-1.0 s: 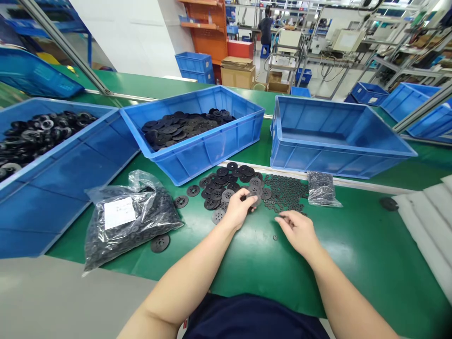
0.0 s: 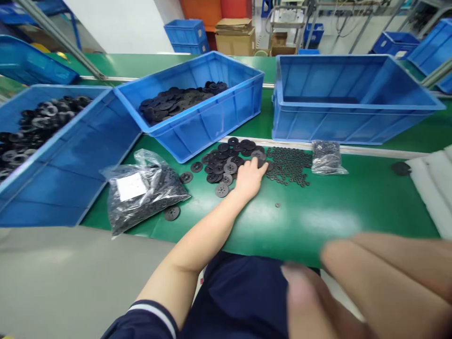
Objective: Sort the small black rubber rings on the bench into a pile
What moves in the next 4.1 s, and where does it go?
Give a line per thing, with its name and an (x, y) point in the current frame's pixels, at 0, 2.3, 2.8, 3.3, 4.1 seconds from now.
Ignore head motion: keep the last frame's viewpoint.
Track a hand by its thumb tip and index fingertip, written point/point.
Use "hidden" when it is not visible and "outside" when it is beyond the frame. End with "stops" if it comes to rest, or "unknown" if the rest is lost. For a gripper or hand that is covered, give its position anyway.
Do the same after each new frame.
black plastic disc: (258, 159) (262, 184) hidden hidden hidden
right hand: (314, 268)/(297, 255) (262, 188)/(270, 176) (280, 185)/(281, 177) (281, 185)/(278, 181) (278, 185)/(276, 180)

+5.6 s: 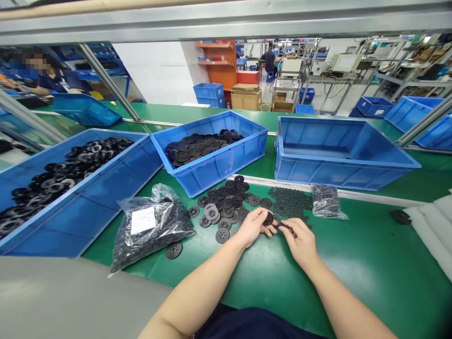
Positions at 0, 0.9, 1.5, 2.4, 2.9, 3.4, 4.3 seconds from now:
black plastic disc: (267, 218) (254, 204) (255, 195) (255, 195) hidden hidden hidden
black plastic disc: (266, 202) (266, 202) (265, 212) (247, 204) hidden hidden hidden
black plastic disc: hidden hidden hidden hidden hidden (273, 227) (249, 200)
left hand: (270, 211)/(271, 215) (257, 203)/(259, 201) (263, 208)/(264, 213) (255, 205)/(251, 204) (257, 201)/(258, 197) (279, 219)/(278, 225) (248, 202)/(252, 196)

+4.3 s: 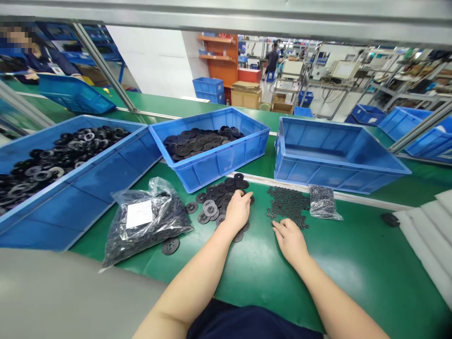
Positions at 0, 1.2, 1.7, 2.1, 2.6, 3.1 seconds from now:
black plastic disc: hidden hidden (262, 209) (261, 214) (270, 223) (240, 181)
left hand: (248, 200)/(251, 194) (250, 211)/(248, 204) (261, 211)/(261, 202) (260, 216)/(259, 211) (280, 222)/(274, 220) (244, 176)/(239, 175)
right hand: (275, 227)/(271, 224) (276, 228)/(273, 228) (276, 227)/(273, 228) (276, 227)/(273, 227) (279, 227)/(273, 224) (286, 222)/(284, 215)

